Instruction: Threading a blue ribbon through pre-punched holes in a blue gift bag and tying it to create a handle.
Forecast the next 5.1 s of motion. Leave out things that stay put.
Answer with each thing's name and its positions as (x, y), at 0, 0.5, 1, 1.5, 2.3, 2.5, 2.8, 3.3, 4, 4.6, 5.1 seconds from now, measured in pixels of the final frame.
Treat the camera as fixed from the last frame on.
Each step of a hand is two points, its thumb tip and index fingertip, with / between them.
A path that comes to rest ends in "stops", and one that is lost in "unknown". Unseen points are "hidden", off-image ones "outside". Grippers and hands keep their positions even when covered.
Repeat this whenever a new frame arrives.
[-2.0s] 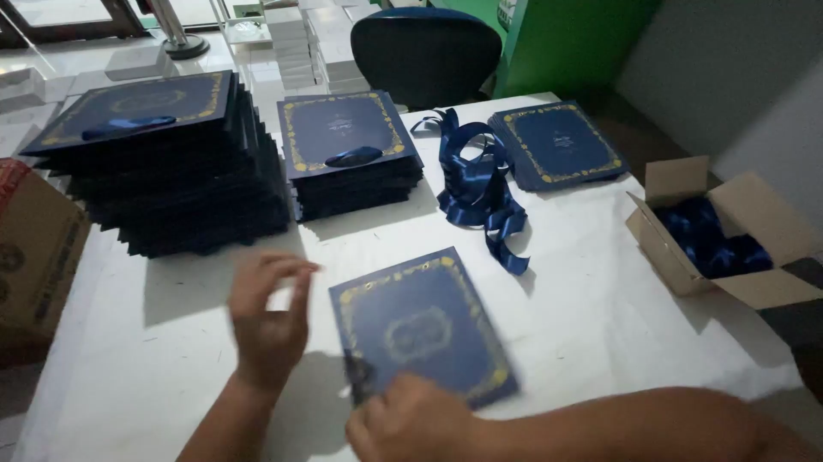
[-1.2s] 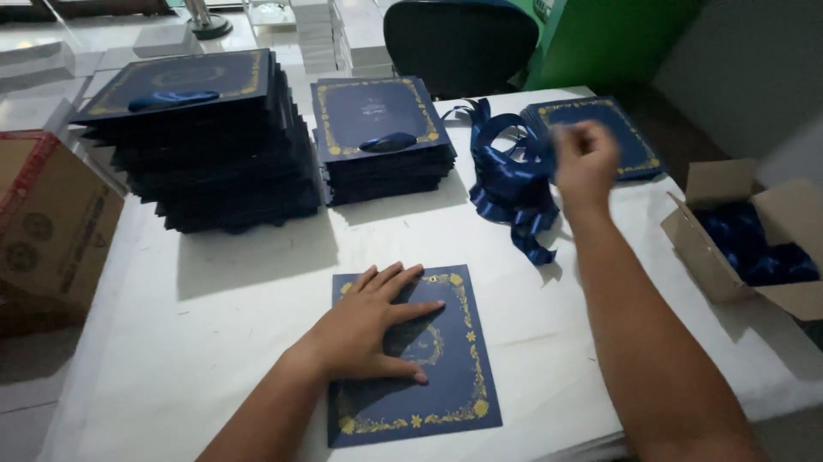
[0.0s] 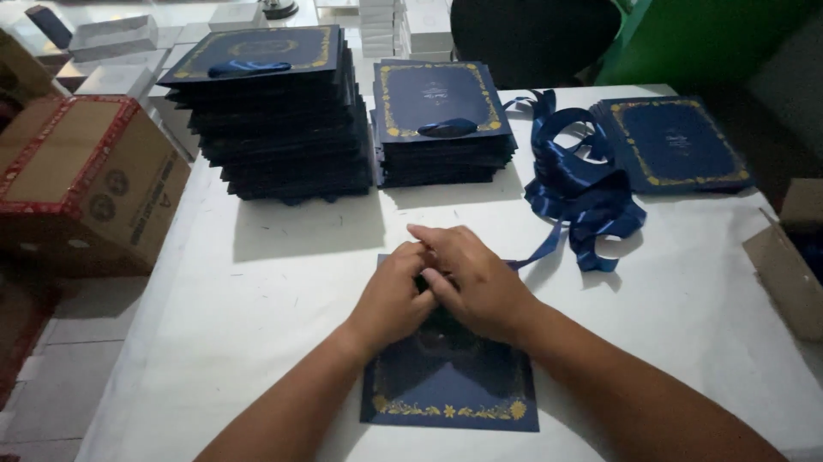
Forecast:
blue satin ribbon strip: (517, 263) (451, 258) (525, 274) (466, 261) (483, 264) (482, 262) (478, 258) (482, 263) (542, 267) (536, 265) (536, 261)
left hand: (455, 276)/(445, 279) (435, 250)/(434, 267) (448, 273)/(442, 279) (422, 237)/(434, 250) (437, 247)/(441, 239) (435, 247)/(438, 241) (427, 240)/(433, 225) (439, 255)/(443, 240) (431, 262)/(438, 253) (434, 260)/(438, 250) (434, 251)/(435, 253)
right hand: (428, 274)/(414, 227) (454, 248)/(448, 222) (434, 275)/(428, 238) (441, 257)/(439, 244) (446, 253)/(442, 251) (452, 248)/(446, 252) (453, 249)/(447, 248) (451, 253)/(447, 250) (451, 248)/(442, 249) (441, 256)/(441, 254) (445, 255)/(446, 251)

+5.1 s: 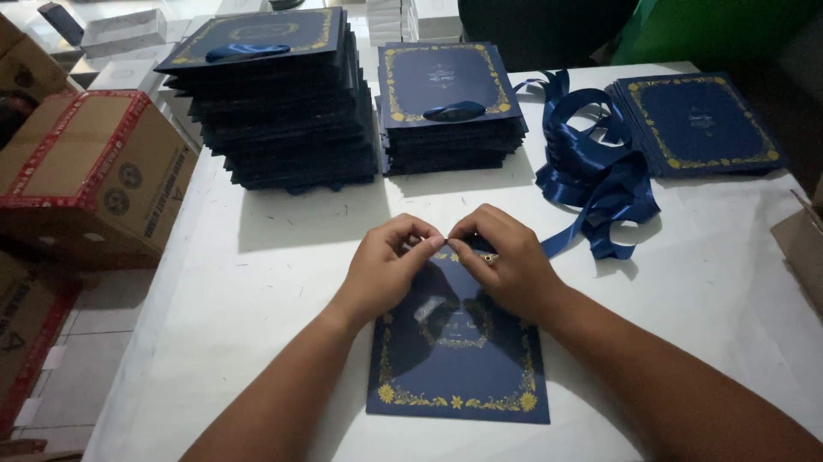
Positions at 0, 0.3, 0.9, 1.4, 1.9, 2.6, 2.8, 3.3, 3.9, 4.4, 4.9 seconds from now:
navy gift bag with gold border: (457, 330) (457, 330) (457, 330) (460, 335) (444, 346) (442, 355) (443, 355) (446, 357) (446, 359) (450, 371) (461, 364)
blue satin ribbon strip: (547, 248) (538, 225) (546, 223) (503, 233) (493, 239) (515, 231) (516, 229) (515, 231) (512, 231) (445, 271) (448, 264)
left hand: (440, 239)/(442, 241) (445, 245)/(448, 251) (442, 235)/(446, 237) (469, 287)/(468, 252) (432, 283)/(438, 252) (422, 269)/(440, 252) (418, 258)/(445, 253) (422, 266)/(444, 251) (432, 272)/(441, 248) (370, 217)/(368, 195) (463, 283)/(454, 263)
right hand: (452, 243)/(453, 238) (456, 243)/(453, 244) (456, 237)/(455, 238) (486, 235)/(497, 238) (470, 237)/(482, 240) (447, 269)/(451, 266) (447, 264)/(451, 264) (440, 272)/(445, 268) (438, 281)/(441, 266) (441, 291)/(456, 256) (458, 248)/(450, 225)

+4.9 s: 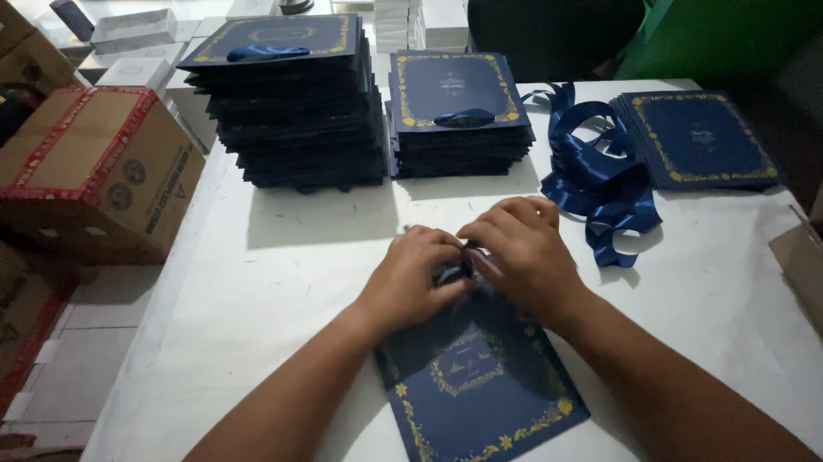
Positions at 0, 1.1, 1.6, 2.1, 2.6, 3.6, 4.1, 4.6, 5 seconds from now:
blue satin ribbon strip: (457, 267) (387, 227) (384, 229) (365, 232) (444, 229) (459, 244) (465, 252) (470, 252) (474, 251)
left hand: (471, 286)/(462, 266) (333, 172)/(323, 170) (322, 169)/(314, 172) (364, 174)/(365, 180) (439, 229)/(441, 236) (472, 258)/(470, 253) (447, 235)/(452, 239) (446, 232)/(456, 246) (445, 231)/(450, 235)
right hand: (467, 251)/(460, 229) (458, 260)/(438, 245) (453, 276)/(448, 268) (456, 254)/(461, 221) (460, 243)/(443, 248) (478, 254)/(458, 220) (471, 250)/(466, 218) (470, 250)/(471, 219) (463, 249)/(463, 226)

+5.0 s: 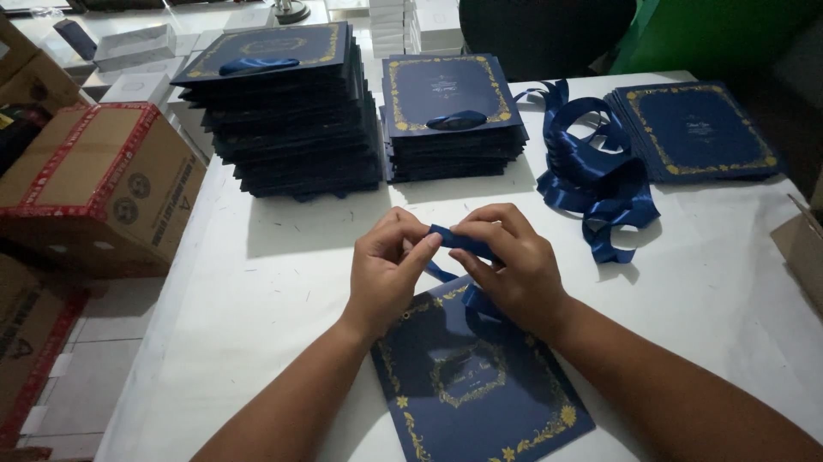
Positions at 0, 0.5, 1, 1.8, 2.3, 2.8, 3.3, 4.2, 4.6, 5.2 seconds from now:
navy gift bag with gold border: (472, 373) (472, 373) (472, 373) (472, 373) (472, 373) (472, 373) (472, 373) (487, 342) stops
blue satin ribbon strip: (468, 252) (475, 274) (477, 287) (477, 291) (477, 294) (476, 297) (480, 301) (527, 271) stops
left hand: (438, 232)/(443, 236) (449, 241)/(449, 231) (445, 238)/(451, 229) (438, 250)/(449, 245) (440, 251)/(452, 241) (447, 249)/(452, 248) (445, 251)/(449, 260) (441, 277)/(430, 278) (446, 275)/(446, 283) (432, 292)/(447, 281)
right hand: (457, 249)/(456, 227) (462, 243)/(458, 233) (466, 240)/(456, 235) (461, 252)/(457, 252) (455, 245)/(452, 245) (457, 247)/(454, 246) (456, 250)/(458, 247) (440, 293)/(449, 293) (444, 291)/(450, 291) (448, 302)/(445, 297)

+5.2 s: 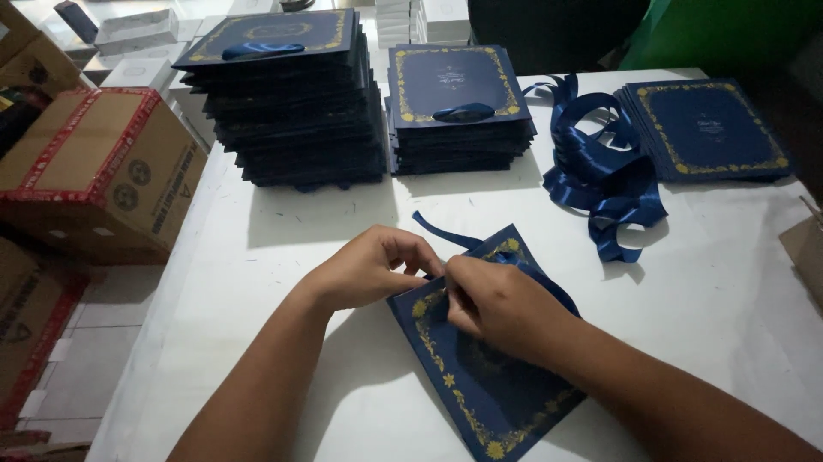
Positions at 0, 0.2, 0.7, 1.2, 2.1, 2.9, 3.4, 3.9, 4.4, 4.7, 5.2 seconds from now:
navy gift bag with gold border: (491, 344) (489, 345) (503, 349) (515, 357) (459, 353) stops
blue satin ribbon strip: (525, 266) (524, 266) (531, 260) (492, 303) (449, 289) (445, 288) (443, 286) (446, 285) (442, 278) stops
left hand: (434, 287)/(450, 276) (436, 288)/(449, 275) (427, 262)/(434, 242) (421, 258)/(389, 284) (408, 213)/(402, 219) (408, 244)/(397, 254) (405, 240)/(397, 254) (406, 244)/(397, 251) (403, 224)/(393, 231) (420, 220)/(389, 220) (395, 191)/(396, 175)
right hand: (450, 297)/(447, 292) (447, 297)/(447, 291) (435, 308)/(450, 271) (499, 204)/(495, 204) (477, 208)/(487, 214) (483, 297)/(482, 272) (470, 264)/(469, 278) (465, 244)/(479, 247) (465, 207)/(473, 220) (469, 192)/(482, 200) (458, 196)/(473, 198)

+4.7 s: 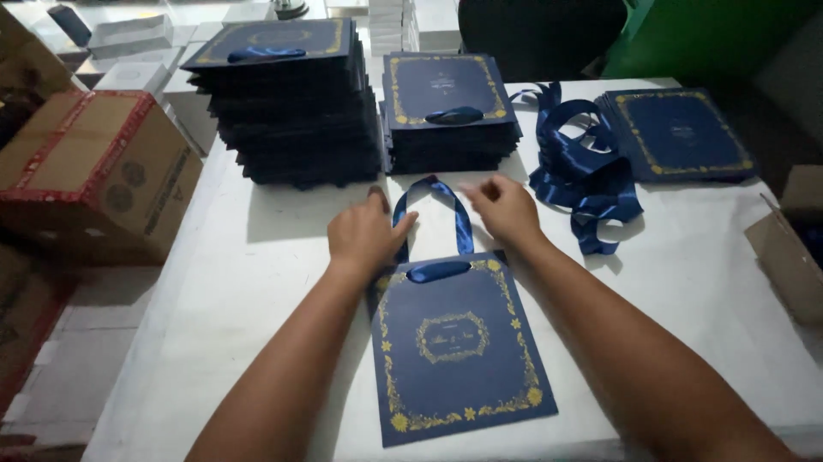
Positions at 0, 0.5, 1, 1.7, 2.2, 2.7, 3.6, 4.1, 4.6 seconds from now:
blue satin ribbon strip: (437, 271) (433, 274) (432, 273) (432, 270) (427, 246) (430, 246) (430, 243) stops
left hand: (415, 215)/(385, 216) (391, 188)/(392, 173) (396, 184)/(389, 167) (407, 187)/(400, 178) (416, 194)/(421, 182) (428, 190)/(433, 187) (411, 181)/(416, 177) (430, 176)/(431, 178) (426, 184)/(425, 180)
right hand: (460, 189)/(473, 197) (451, 192)/(464, 194) (505, 149)/(514, 152) (435, 199)/(446, 199) (430, 198)/(432, 175) (433, 199)/(440, 181) (438, 187)/(443, 199) (433, 194)/(434, 180) (431, 196)/(423, 186)

